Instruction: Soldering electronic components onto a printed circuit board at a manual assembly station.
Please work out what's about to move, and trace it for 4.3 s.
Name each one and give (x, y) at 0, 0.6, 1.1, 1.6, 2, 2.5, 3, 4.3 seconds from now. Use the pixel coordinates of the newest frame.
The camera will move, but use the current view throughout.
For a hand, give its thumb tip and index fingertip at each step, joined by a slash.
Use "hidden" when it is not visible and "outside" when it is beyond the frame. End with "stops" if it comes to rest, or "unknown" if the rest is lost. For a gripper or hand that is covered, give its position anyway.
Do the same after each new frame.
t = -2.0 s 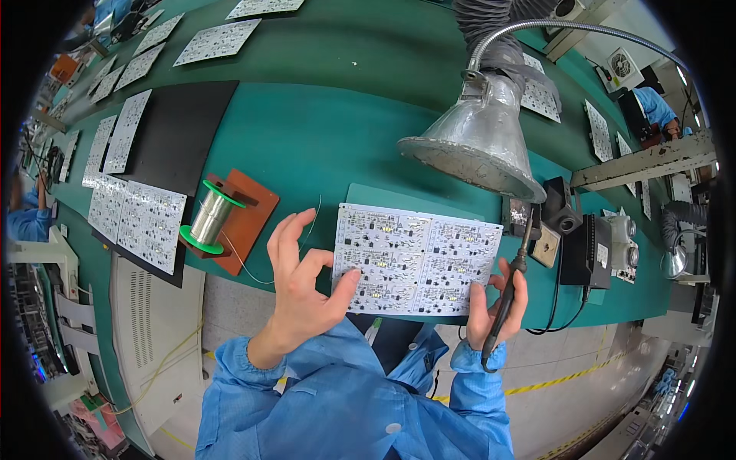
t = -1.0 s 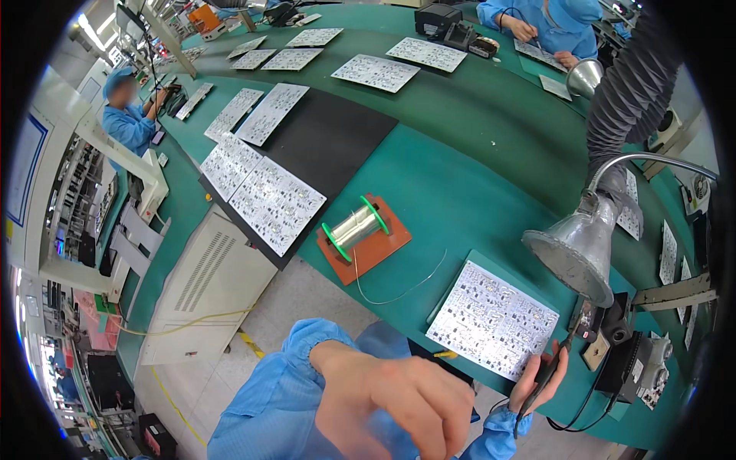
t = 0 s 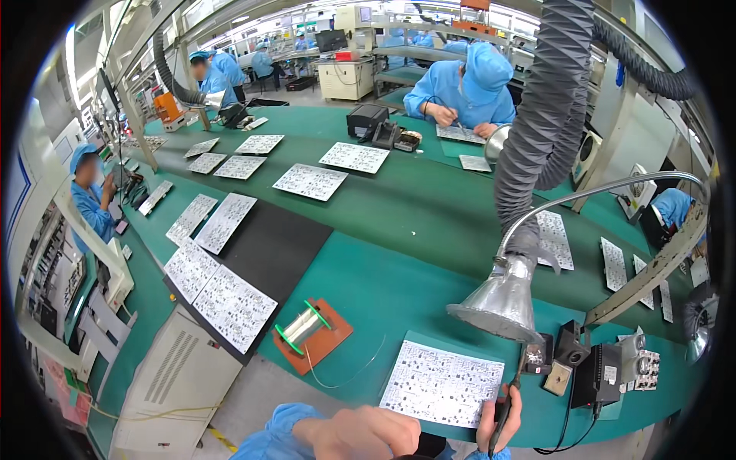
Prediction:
black soldering iron: (504, 412) (504, 407) (508, 410) (510, 411) (517, 396) (512, 412) (511, 405) (510, 402)
strand of solder wire: (350, 378) (350, 378) (350, 378) (350, 378) (350, 378) (350, 378) (350, 378) (318, 389)
left hand: outside outside outside outside outside (407, 414)/(415, 384) (399, 362)/(396, 341) (384, 363)/(395, 357)

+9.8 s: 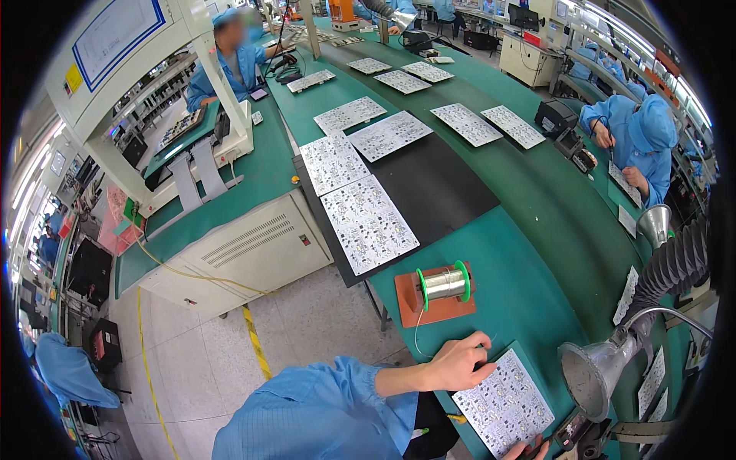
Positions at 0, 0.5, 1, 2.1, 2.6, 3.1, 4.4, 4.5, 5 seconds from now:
white circuit board panel: (504, 404) (504, 404) (504, 404) (530, 410) (527, 421) (534, 419) (525, 427) stops
black soldering iron: (532, 452) (530, 453) (531, 453) outside outside outside outside stops
left hand: (491, 367)/(481, 364) (491, 375)/(472, 375) (492, 376)/(475, 373) (499, 399)/(501, 376) (509, 400)/(516, 376) (517, 394)/(522, 380) (508, 408)/(524, 386) stops
right hand: (523, 443)/(546, 441) (523, 443)/(546, 441) (523, 443)/(546, 441) (528, 443)/(555, 455) (532, 452)/(552, 452) outside (515, 448)/(536, 454) (520, 452)/(538, 455) (526, 455)/(536, 455)

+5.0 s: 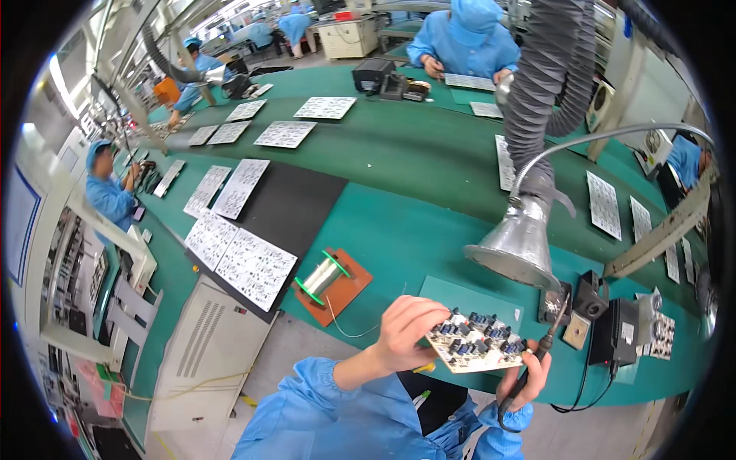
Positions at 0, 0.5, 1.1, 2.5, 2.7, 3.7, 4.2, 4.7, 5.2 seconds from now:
white circuit board panel: (476, 342) (468, 343) (477, 360) (484, 350) (480, 347) (468, 350) (376, 160) (394, 145) (382, 152)
black soldering iron: (538, 353) (533, 356) (538, 364) (543, 360) (543, 356) (532, 360) (529, 369) stops
left hand: (451, 336)/(445, 312) (437, 334)/(430, 295) (447, 342)/(440, 307) (467, 342)/(458, 290) (458, 339)/(450, 286) (418, 342)/(420, 325) (337, 157)/(324, 143) (440, 177)/(419, 149) (443, 188)/(433, 168)
right hand: (516, 359)/(526, 353) (502, 360)/(519, 354) (505, 369)/(524, 365) (516, 361)/(535, 358) (515, 359)/(535, 356) (493, 365)/(517, 363) (502, 374)/(521, 367) (509, 370)/(527, 361) (509, 363)/(529, 356)

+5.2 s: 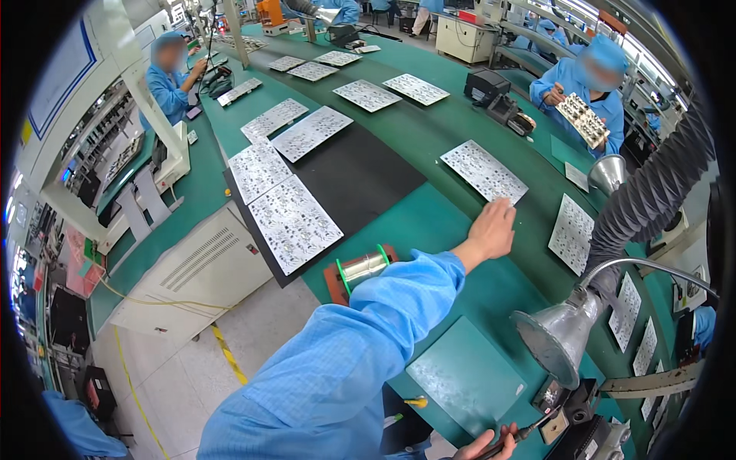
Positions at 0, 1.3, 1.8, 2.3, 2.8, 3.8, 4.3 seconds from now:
left hand: (511, 233)/(510, 209) (524, 218)/(539, 206) outside (556, 381)/(576, 379) (526, 274)/(551, 267) (334, 456)/(345, 458) (398, 431)/(405, 420)

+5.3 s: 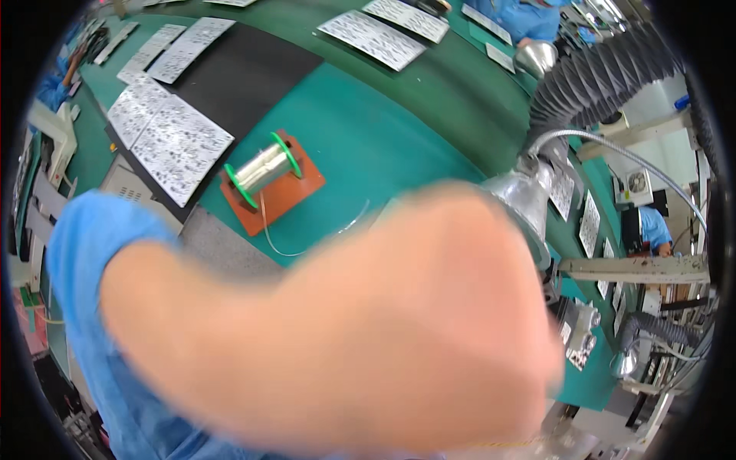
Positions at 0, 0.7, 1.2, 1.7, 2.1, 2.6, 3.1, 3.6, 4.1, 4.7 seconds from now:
black soldering iron: hidden (482, 333) (467, 357) (466, 334) (457, 323) (453, 321) (452, 319) (440, 321) (437, 320) (433, 321)
white circuit board panel: (182, 148) (182, 148) (182, 148) (182, 148) (182, 148) (186, 153) (199, 161) (190, 146) stops
left hand: (460, 320)/(450, 303) (398, 206)/(398, 206) (422, 375)/(421, 366) (338, 347)/(368, 327) (152, 105)/(137, 94) (180, 117)/(158, 102) (142, 79)/(134, 82) (122, 89)/(117, 95) (120, 87)/(116, 96) (116, 73)/(118, 79)
right hand: (460, 329)/(485, 325) (464, 327)/(486, 321) (441, 367)/(467, 344) (440, 341)/(463, 329) (438, 321)/(459, 309) (436, 315)/(456, 308) (435, 315)/(454, 310) (419, 327)/(437, 318) (413, 323)/(432, 319) (412, 325)/(430, 317)

